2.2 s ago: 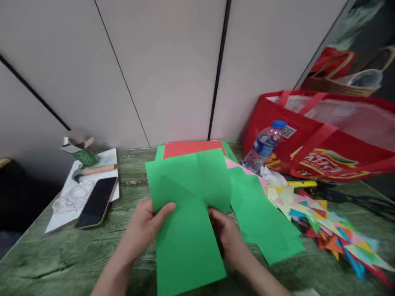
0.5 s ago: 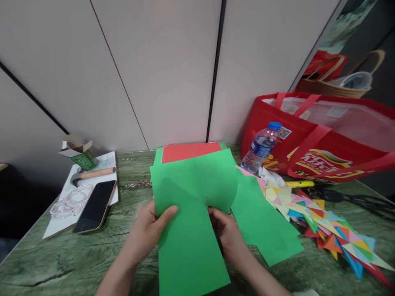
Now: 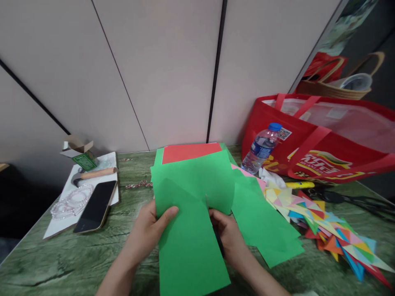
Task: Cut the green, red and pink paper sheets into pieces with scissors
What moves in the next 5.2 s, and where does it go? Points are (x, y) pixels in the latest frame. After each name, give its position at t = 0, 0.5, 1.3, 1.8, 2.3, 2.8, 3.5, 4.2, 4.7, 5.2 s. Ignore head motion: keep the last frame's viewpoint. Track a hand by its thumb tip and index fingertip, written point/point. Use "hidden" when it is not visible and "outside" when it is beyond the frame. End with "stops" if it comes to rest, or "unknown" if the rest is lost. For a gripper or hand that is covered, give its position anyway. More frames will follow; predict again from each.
black-handled scissors: (212, 221) (212, 221) (214, 222) (214, 221) (214, 220) (214, 220) (214, 219) (201, 247) (219, 217) (225, 216)
green paper sheet: (190, 217) (190, 218) (193, 220) (193, 220) (193, 219) (193, 219) (191, 220) (178, 206) (129, 175) (175, 177)
left hand: (178, 207)/(178, 208) (178, 208)/(178, 207) (182, 210)/(183, 211) (181, 210)/(182, 214) (181, 211)/(182, 213) (181, 210)/(182, 212) (182, 211)/(184, 210) (167, 242)/(149, 189) (112, 184)/(114, 180) (154, 197)/(153, 189)
right hand: (196, 231)/(198, 223) (197, 230)/(199, 226) (197, 230)/(201, 219) (197, 230)/(201, 221) (197, 229)/(200, 220) (197, 229)/(199, 220) (198, 228)/(201, 224) (194, 246)/(188, 237) (209, 215)/(208, 204) (209, 212)/(209, 198)

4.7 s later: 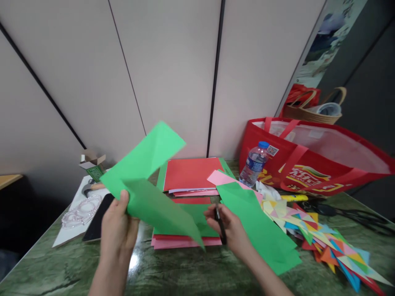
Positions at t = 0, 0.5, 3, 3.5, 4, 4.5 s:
black-handled scissors: (220, 222) (225, 221) (203, 241) stops
green paper sheet: (145, 183) (182, 186) hidden (178, 204) stops
left hand: (132, 189)/(134, 186) (163, 203)/(163, 196) unknown
right hand: (211, 220)/(210, 211) (211, 216)/(210, 206) (190, 247)/(190, 238) (190, 247)/(191, 239) (191, 255)/(192, 240) (190, 250)/(191, 239)

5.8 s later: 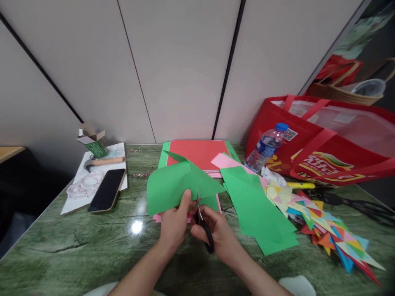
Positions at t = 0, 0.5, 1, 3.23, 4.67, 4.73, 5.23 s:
left hand: (190, 191)/(197, 202) (189, 191)/(196, 201) (189, 190)/(196, 200) (195, 199)/(197, 208) (183, 186)/(180, 183) (182, 186)/(179, 180) (180, 185)/(178, 177)
right hand: (188, 230)/(190, 219) (188, 231)/(191, 221) (187, 230)/(192, 222) (189, 228)/(195, 217) (201, 234)/(192, 203) stops

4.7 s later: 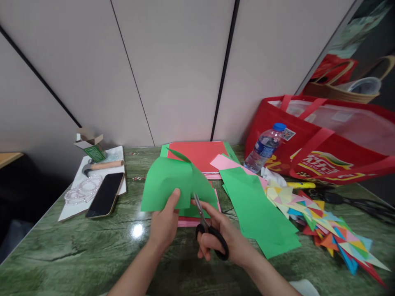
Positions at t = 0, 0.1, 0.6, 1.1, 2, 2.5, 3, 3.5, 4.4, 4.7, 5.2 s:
green paper sheet: (176, 183) (176, 183) (181, 183) (185, 186) (186, 191) stops
left hand: (181, 190)/(178, 186) (181, 189)/(177, 184) (178, 189)/(176, 181) (191, 201)/(191, 205) (189, 202)/(188, 202) (190, 203)/(187, 203) (191, 203)/(190, 205) (190, 204)/(193, 214) unknown
right hand: (200, 240)/(191, 207) (199, 240)/(192, 205) (197, 240)/(191, 204) (201, 235)/(196, 216) (197, 238)/(191, 216) (197, 234)/(194, 221) (196, 239)/(197, 224) (194, 238)/(197, 223) (197, 232)/(197, 218) (195, 232)/(198, 221) (197, 235)/(199, 220)

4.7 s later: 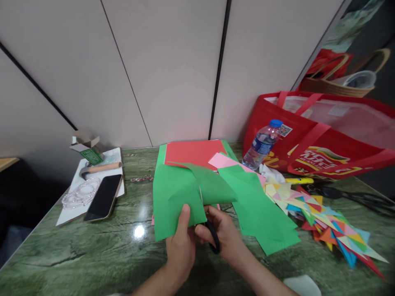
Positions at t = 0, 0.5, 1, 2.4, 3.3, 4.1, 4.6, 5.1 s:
black-handled scissors: (208, 224) (208, 224) (209, 223) (211, 220) (210, 217) (210, 211) (204, 206) (223, 194)
green paper sheet: (185, 193) (184, 193) (185, 194) (187, 194) hidden (173, 197) (182, 194) (190, 191)
green paper offcut: hidden hidden hidden hidden hidden (207, 191) (187, 190) (199, 184)
right hand: (193, 233)/(196, 221) (195, 236)/(197, 220) (195, 235)/(196, 220) (196, 233)/(199, 218) (193, 231)/(200, 217) (198, 215)/(202, 213) (201, 209)/(200, 199) (210, 190)/(211, 186)

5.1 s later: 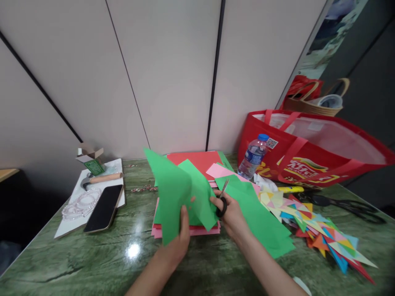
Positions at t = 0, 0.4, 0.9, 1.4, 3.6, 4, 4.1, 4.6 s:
black-handled scissors: (221, 201) (219, 208) (233, 206) (262, 201) (223, 210) (226, 209) (237, 202) (223, 195)
green paper sheet: (190, 198) (196, 197) (210, 205) (242, 195) (253, 209) stops
green paper offcut: (199, 192) (201, 197) (215, 202) (239, 190) hidden hidden hidden hidden
folded green paper sheet: (188, 216) (188, 216) (188, 216) (188, 216) (191, 212) (193, 211) (190, 199) (174, 189)
right hand: (209, 198)/(210, 195) (210, 201)/(208, 207) (222, 200)/(224, 208) (254, 202)/(257, 192) (219, 213)/(215, 201) (217, 209)/(218, 200) (224, 199)/(225, 190) (210, 192)/(213, 191)

